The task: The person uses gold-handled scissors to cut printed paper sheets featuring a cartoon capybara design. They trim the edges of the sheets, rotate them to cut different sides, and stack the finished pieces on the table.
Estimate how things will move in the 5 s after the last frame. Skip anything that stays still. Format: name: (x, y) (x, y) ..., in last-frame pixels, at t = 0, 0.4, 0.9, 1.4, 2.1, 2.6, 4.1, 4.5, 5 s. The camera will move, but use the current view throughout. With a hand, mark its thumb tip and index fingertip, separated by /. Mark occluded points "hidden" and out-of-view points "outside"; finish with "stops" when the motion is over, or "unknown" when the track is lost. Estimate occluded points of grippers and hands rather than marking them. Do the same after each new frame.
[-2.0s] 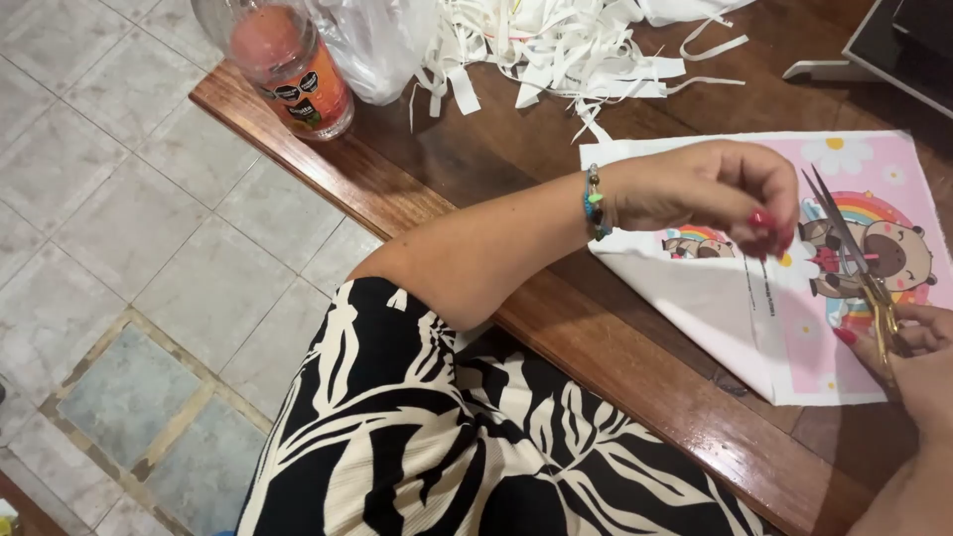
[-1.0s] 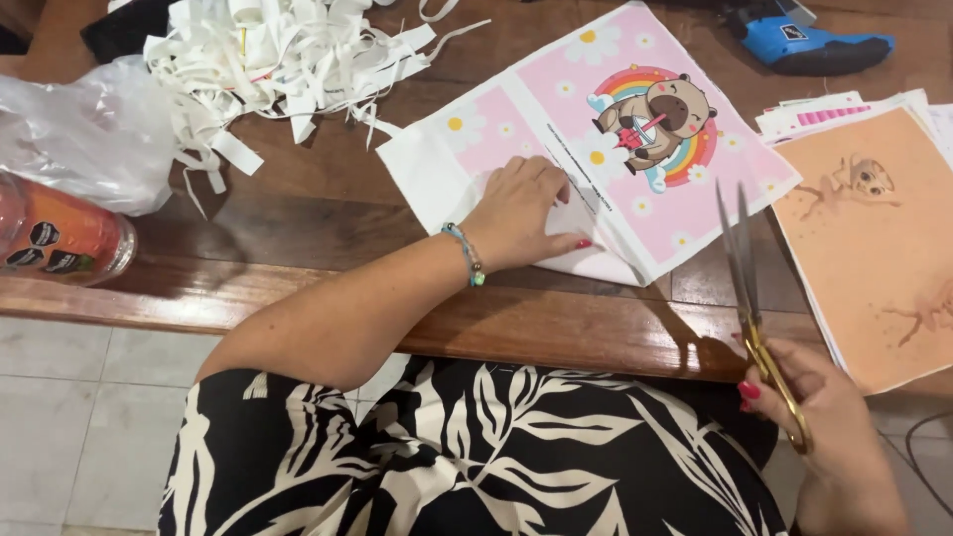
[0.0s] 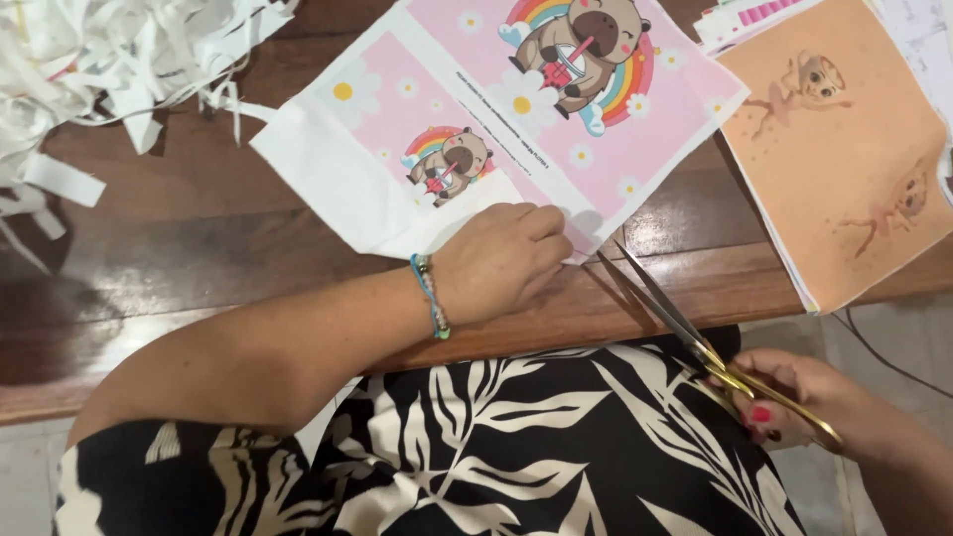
gold-handled scissors: (703, 351) (693, 312) (683, 289) (683, 289) (669, 271) (656, 262) (617, 220) (617, 214) (612, 204)
white and pink sheet with small capybara print: (432, 167) (436, 175) (437, 178) (438, 180) (440, 179) (443, 182) stops
left hand: (564, 257)/(543, 262) (554, 371)/(580, 287) (545, 356)/(572, 294) (542, 351)/(571, 293) stops
right hand: (745, 413)/(727, 400) (713, 368)/(705, 351) (704, 348)/(689, 322) (702, 354)/(698, 326) (687, 333)/(685, 316) (671, 319)/(674, 312) (633, 278)/(642, 280) (632, 272)/(646, 279) (626, 262)/(644, 267)

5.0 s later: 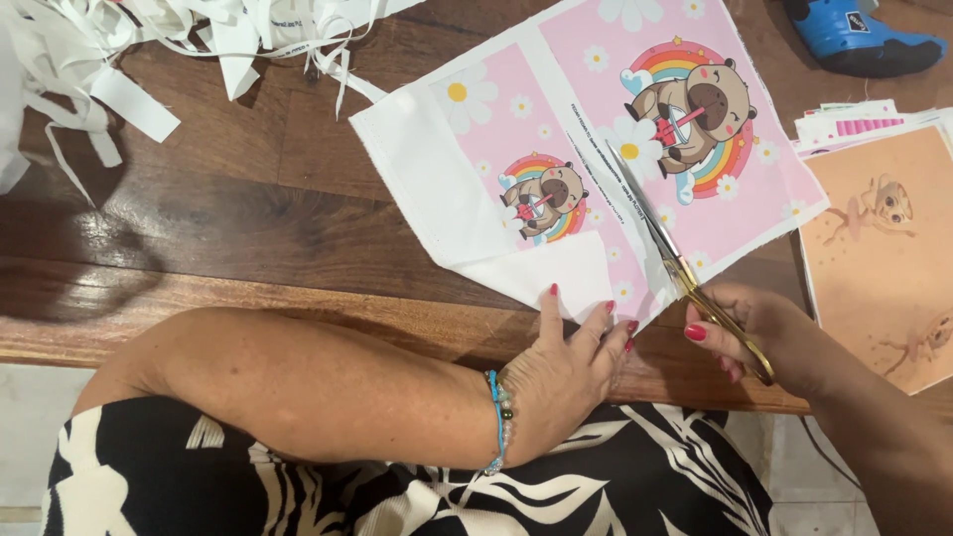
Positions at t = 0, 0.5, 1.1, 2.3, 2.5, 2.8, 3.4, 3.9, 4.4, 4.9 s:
gold-handled scissors: (682, 268) (679, 258) (669, 241) (652, 202) (650, 190) (642, 184) (634, 170) (625, 155) (619, 146) (612, 133)
right hand: (684, 329)/(698, 338) (687, 318)/(694, 321) (677, 296)/(709, 319) (662, 252)/(690, 274) (664, 237)/(659, 254) (648, 233)/(677, 253) (641, 216)/(668, 239) (632, 208)/(660, 220) (625, 194)/(661, 214) (621, 179)/(650, 199)

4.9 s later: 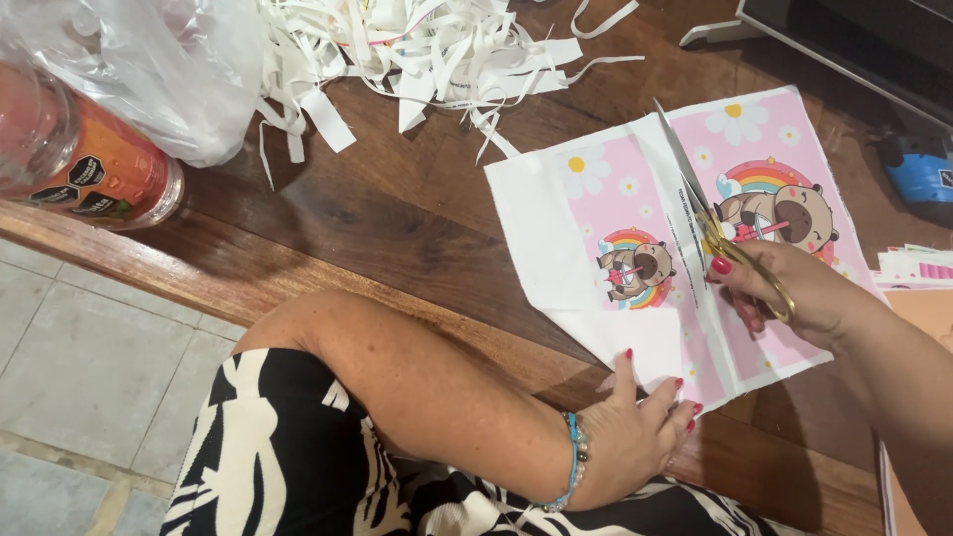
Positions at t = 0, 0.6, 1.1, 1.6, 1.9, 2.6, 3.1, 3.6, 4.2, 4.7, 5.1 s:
gold-handled scissors: (707, 226) (702, 210) (696, 197) (688, 183) (686, 174) (854, 210) (902, 229) outside outside outside outside
pink sheet with large capybara print: (767, 223) (763, 217) (761, 210) (758, 200) (756, 196) (768, 225) (768, 225) (768, 225) (768, 225) (773, 228) (740, 216)
white and pink sheet with small capybara print: (618, 270) (619, 271) (618, 269) (618, 269) (618, 270) (626, 274) (619, 266) (596, 260) (603, 256) (564, 225) (564, 225)
left hand: (650, 459)/(686, 435) (648, 460)/(683, 437) (653, 455)/(689, 422) (655, 455)/(689, 429) (658, 455)/(691, 428) (736, 502)/(695, 420) (615, 166)/(583, 134) (566, 174)/(542, 160) (572, 151)/(559, 123) (691, 153)/(691, 110) (758, 169)/(794, 110)
right hand: (709, 268)/(732, 292) (703, 247)/(728, 277) (691, 235)/(728, 266) (680, 218)/(715, 251) (680, 207)/(698, 235) (837, 234)/(813, 246) (880, 259)/(852, 266) (915, 250)/(893, 258) outside/(934, 272) outside/(952, 279) (948, 269)/(940, 279)

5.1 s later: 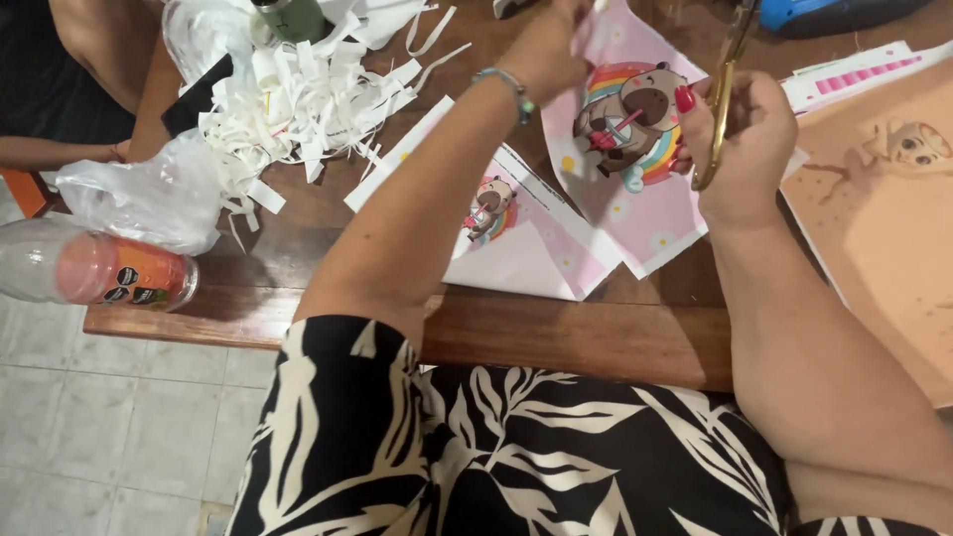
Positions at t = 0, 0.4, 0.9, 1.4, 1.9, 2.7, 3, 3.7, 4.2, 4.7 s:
gold-handled scissors: (727, 71) (707, 113) (705, 121) (728, 126) (827, 403) (849, 410) (823, 368) (813, 361) stops
pink sheet with large capybara print: (625, 122) (547, 159) (544, 181) (535, 187) (540, 185) (596, 212) (601, 216) stops
left hand: (583, 79)/(593, 16) (454, 185)/(436, 115) (457, 249)/(480, 207) (567, 280)/(575, 260) (642, 233)/(665, 237) (623, 374)/(655, 292) stops
right hand: (685, 86)/(702, 97) (673, 110)/(687, 106) (665, 101)/(690, 109) (685, 106)/(707, 119) (855, 477)/(810, 444) (860, 473)/(846, 475) (813, 422)/(816, 421) (801, 409)/(803, 411) (799, 405)/(802, 410) (795, 410)/(814, 430)

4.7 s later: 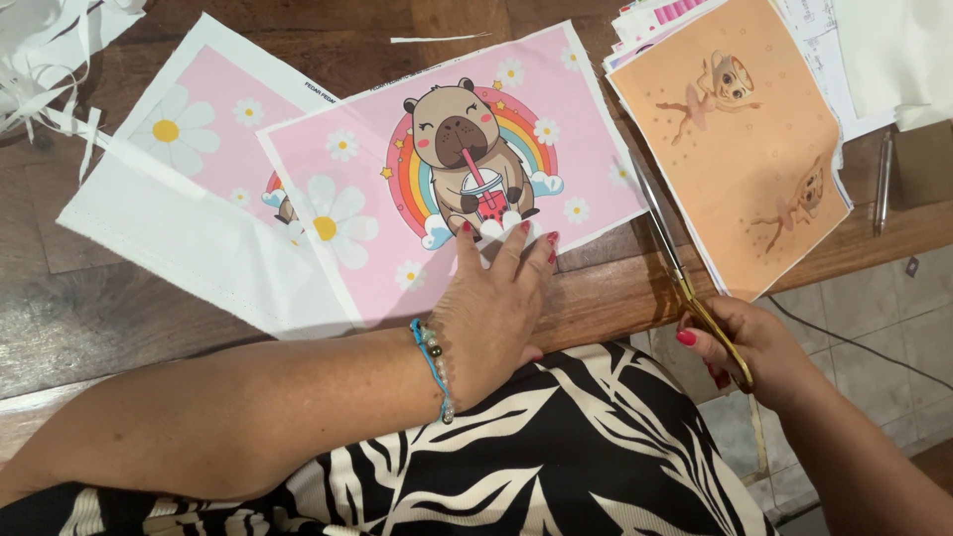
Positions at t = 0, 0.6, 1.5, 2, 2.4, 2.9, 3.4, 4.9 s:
gold-handled scissors: (686, 289) (688, 279) (677, 257) (675, 255) (673, 247) (669, 241) (665, 235) (648, 196)
right hand: (682, 335)/(693, 345) (682, 329)/(702, 339) (671, 311)/(693, 316) (667, 304)/(687, 313) (665, 299)/(683, 309) (660, 287)/(670, 294) (651, 277)/(664, 287) (638, 245)/(679, 269)

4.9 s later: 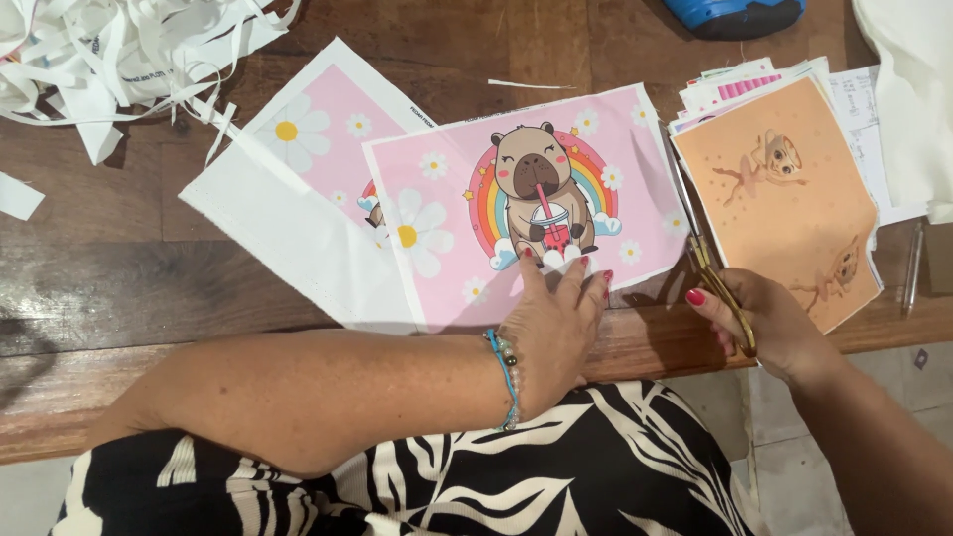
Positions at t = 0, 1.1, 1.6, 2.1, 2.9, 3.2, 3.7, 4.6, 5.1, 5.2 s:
gold-handled scissors: (698, 249) (692, 231) (691, 227) (690, 219) (660, 285) (662, 288) (660, 288) (657, 269) (649, 259) (647, 257)
pink sheet with large capybara print: (536, 201) (535, 203) (535, 201) (537, 199) (526, 230) (525, 235) (536, 240) stops
left hand: (588, 384)/(607, 296) (587, 382)/(608, 293) (586, 381)/(610, 294) (584, 378)/(608, 295) (583, 198)/(581, 161) (602, 202)/(572, 210) (602, 172)/(539, 169) (598, 173)/(549, 181) (601, 179)/(537, 178) (599, 178)/(539, 180)
right hand: (684, 293)/(721, 321) (678, 275)/(708, 298) (675, 269)/(705, 291) (673, 258)/(704, 284) (674, 355)/(658, 338) (685, 348)/(655, 336) (673, 351)/(653, 330) (651, 336)/(652, 301) (639, 331)/(651, 294) (637, 326)/(645, 289)

